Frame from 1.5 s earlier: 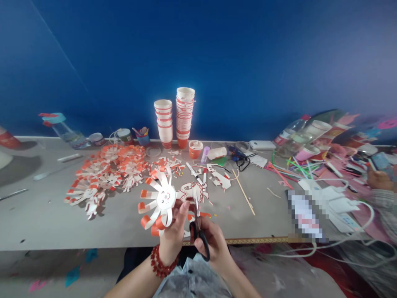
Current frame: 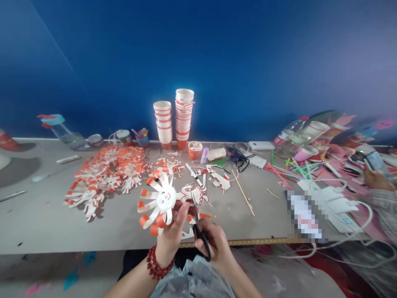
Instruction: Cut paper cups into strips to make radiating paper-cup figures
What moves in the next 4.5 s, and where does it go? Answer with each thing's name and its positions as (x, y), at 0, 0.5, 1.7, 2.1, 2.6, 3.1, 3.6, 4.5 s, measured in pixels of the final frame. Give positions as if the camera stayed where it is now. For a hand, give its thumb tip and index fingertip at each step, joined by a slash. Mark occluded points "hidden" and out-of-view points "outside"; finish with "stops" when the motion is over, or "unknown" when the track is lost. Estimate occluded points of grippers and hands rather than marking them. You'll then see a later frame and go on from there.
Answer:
paper-cup figure with smiley face: (167, 199) (167, 198) (165, 203) (167, 192) (181, 193) stops
black-handled scissors: (198, 226) (199, 226) (195, 227) (214, 238) (225, 243) stops
left hand: (184, 214)/(190, 204) (182, 212)/(190, 202) (184, 206)/(192, 205) (182, 198)/(185, 205) (192, 206)/(193, 214) stops
right hand: (196, 245)/(200, 240) (192, 242)/(201, 239) (194, 247)/(193, 242) (224, 257)/(218, 259) (236, 261)/(240, 259) (230, 260)/(240, 254) (228, 258)/(239, 253) (223, 258)/(239, 251)

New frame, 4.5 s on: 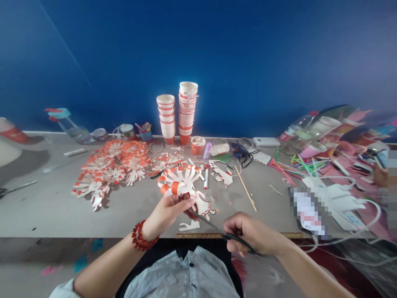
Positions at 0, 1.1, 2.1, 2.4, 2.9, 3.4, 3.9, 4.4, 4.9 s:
paper-cup figure with smiley face: (185, 187) hidden (175, 190) (170, 188) (165, 192) (189, 222) (182, 188) (192, 184) (190, 188)
black-handled scissors: (223, 233) (220, 207) (188, 216) (188, 218) (183, 208) (182, 190) (223, 188) stops
notched white paper scrap: (191, 225) (191, 225) (191, 225) (184, 234) (182, 231) hidden hidden hidden hidden
right hand: (224, 249)/(240, 243) (224, 214)/(230, 210) (196, 204)/(192, 199) (189, 220)/(186, 215) (192, 210)/(185, 205) (187, 191)/(184, 187) (219, 190)/(218, 186) (192, 185)/(192, 182) (194, 184)/(191, 185)

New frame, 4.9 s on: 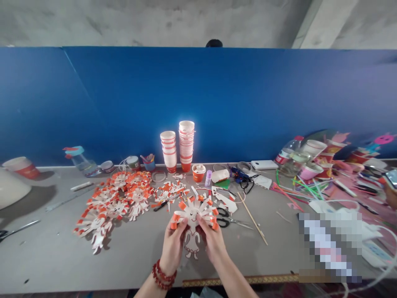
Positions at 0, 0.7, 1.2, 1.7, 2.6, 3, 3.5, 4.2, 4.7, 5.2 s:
paper-cup figure with smiley face: (194, 220) (192, 222) (196, 222) (192, 225) (192, 218) (193, 216) (194, 217) (191, 214) (189, 215) (186, 216)
left hand: (187, 218)/(187, 216) (186, 219)/(185, 218) (184, 218)/(182, 210) (185, 209)/(183, 208) (191, 221)/(192, 218) (194, 228)/(192, 232) (192, 230)/(188, 237) (189, 229)/(187, 236) (185, 221)/(185, 217) (182, 220)/(183, 218)
right hand: (198, 216)/(195, 217) (199, 212)/(199, 220) (200, 212)/(199, 220) (195, 214)/(195, 218) (196, 217)/(196, 221) (197, 216)/(196, 219) (197, 216)/(198, 221) (194, 226)/(194, 222) (193, 229)/(194, 227) (196, 224)/(195, 216)

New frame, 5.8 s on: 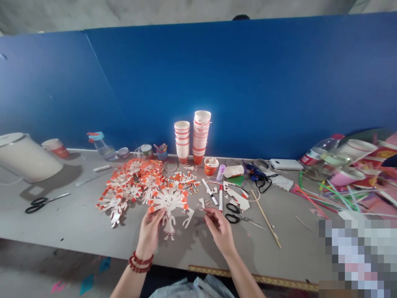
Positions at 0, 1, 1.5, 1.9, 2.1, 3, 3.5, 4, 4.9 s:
paper-cup figure with smiley face: (169, 204) (143, 193) (179, 203) (183, 205) (184, 204) (185, 206) (171, 201) (94, 194) hidden
left hand: (165, 209)/(164, 206) (143, 198)/(141, 195) (173, 205)/(171, 200) (178, 209)/(175, 202) (178, 209)/(175, 203) (179, 210)/(176, 206) (166, 205)/(164, 202) (99, 199)/(91, 198) unknown
right hand: (206, 216)/(204, 211) (204, 216)/(202, 214) (194, 200)/(196, 191) (200, 199)/(200, 194) (202, 197)/(201, 197) (202, 201)/(202, 198) (204, 208)/(205, 201) (206, 215)/(204, 211) (203, 215)/(201, 212)

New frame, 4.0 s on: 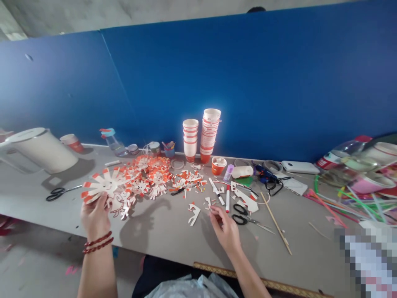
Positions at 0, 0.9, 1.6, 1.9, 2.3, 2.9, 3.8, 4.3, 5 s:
paper-cup figure with smiley face: (107, 187) hidden (123, 193) (125, 188) (126, 184) (126, 187) (127, 192) stops
black pen: (177, 192) (177, 192) (177, 192) (177, 192) (177, 192) (177, 192) (211, 215) (286, 223) (283, 223)
right hand: (212, 214)/(210, 210) (210, 215)/(208, 212) (209, 215)/(208, 212) (209, 215)/(207, 213) (208, 215)/(207, 213) (209, 216)/(207, 213) (225, 210)/(218, 210) (309, 225)/(294, 223) (305, 227)/(291, 225)

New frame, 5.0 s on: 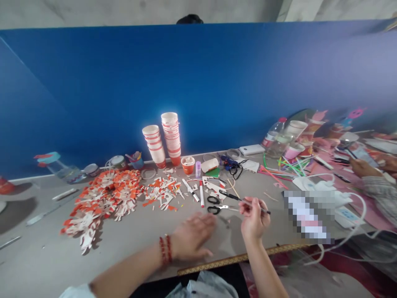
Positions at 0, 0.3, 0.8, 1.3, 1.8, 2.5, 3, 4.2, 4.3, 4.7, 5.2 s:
black pen: (243, 201) (249, 201) (241, 207) (234, 210) (189, 213) (184, 184) stops
left hand: (211, 251)/(216, 220) (233, 270)/(235, 228) (191, 244)/(201, 215) (182, 234)/(191, 209) (183, 203)/(187, 207) (179, 183)/(177, 190) (183, 218)/(192, 215) (181, 217)/(186, 216) (167, 191)/(171, 187) (150, 133)/(153, 133) (145, 122)/(145, 125)
right hand: (257, 199)/(249, 200) (262, 200)/(254, 200) (248, 202)/(242, 203) (232, 205)/(227, 206) (193, 223)/(187, 213) (195, 219)/(191, 213) (203, 207)/(199, 205) (213, 168)/(210, 165) (206, 182)/(202, 179) (193, 210)/(186, 209) (194, 208)/(188, 208)

